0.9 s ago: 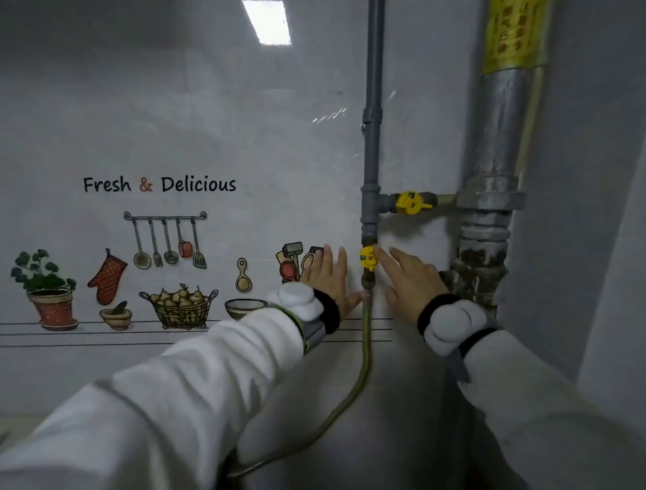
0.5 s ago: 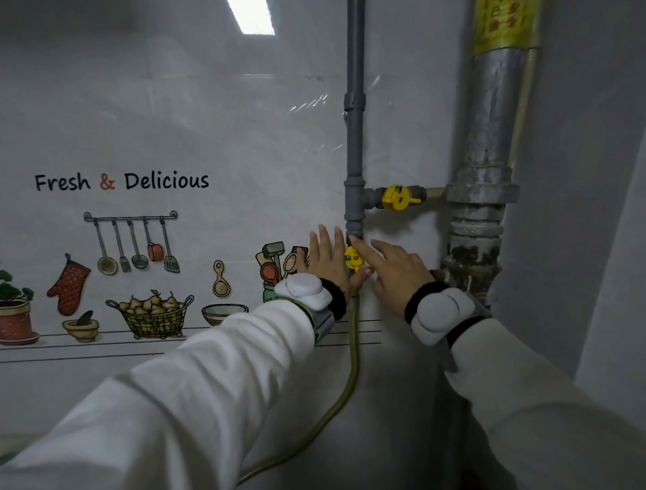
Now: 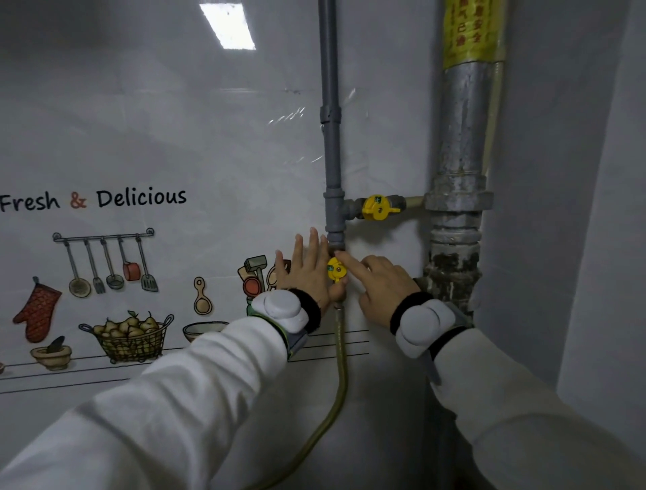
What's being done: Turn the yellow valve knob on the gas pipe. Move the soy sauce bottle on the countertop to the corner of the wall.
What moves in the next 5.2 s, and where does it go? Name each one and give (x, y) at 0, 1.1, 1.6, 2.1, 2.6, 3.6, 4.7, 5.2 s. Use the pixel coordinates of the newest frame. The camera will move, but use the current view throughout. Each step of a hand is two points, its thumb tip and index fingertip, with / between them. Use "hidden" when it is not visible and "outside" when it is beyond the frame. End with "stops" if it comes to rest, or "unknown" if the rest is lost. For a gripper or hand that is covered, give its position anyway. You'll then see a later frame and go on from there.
larger yellow valve knob: (378, 208) (378, 208) (378, 208) (378, 207) (378, 206) (393, 208) (316, 229) hidden
left hand: (344, 272)/(323, 233) (331, 269)/(318, 224) (369, 214)/(364, 158) (379, 211)/(364, 175) (354, 213)/(366, 166) (359, 248)/(371, 199) (79, 406)/(86, 331) outside
right hand: (362, 289)/(337, 246) (341, 335)/(335, 280) (385, 229)/(409, 189) (368, 213)/(388, 204) (361, 211)/(388, 205) (379, 203)/(386, 220) (57, 393)/(148, 344) outside

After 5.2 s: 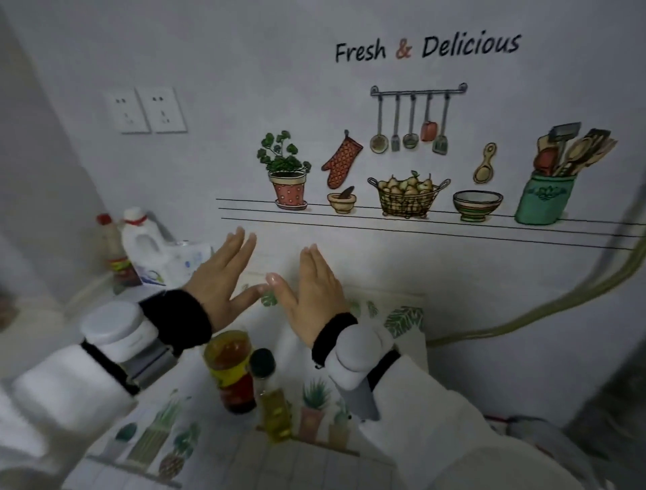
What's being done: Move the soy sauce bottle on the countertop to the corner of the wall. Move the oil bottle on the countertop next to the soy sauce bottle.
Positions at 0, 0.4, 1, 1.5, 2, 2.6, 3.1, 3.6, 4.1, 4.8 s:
soy sauce bottle with orange cap: (231, 364) (231, 364) (220, 320) (214, 259) (215, 252) stops
small oil bottle with black cap: (272, 397) (272, 397) (272, 397) (272, 397) (272, 397) (272, 397) (272, 397) (270, 393) (258, 341) (248, 260)
left hand: (276, 279)/(251, 230) (215, 333)/(180, 281) (212, 294)/(206, 265) (204, 242)/(203, 226) (208, 234)/(203, 219) (212, 264)/(208, 242) (262, 365)/(243, 322) (273, 403)/(259, 365) (262, 347)/(252, 329) (241, 257)/(250, 258)
right hand: (268, 275)/(301, 243) (211, 313)/(233, 283) (194, 281)/(203, 268) (197, 230)/(204, 226) (200, 225)/(210, 219) (209, 241)/(230, 240) (254, 318)/(279, 336) (258, 389)/(288, 367) (244, 346)/(258, 331) (240, 263)/(253, 258)

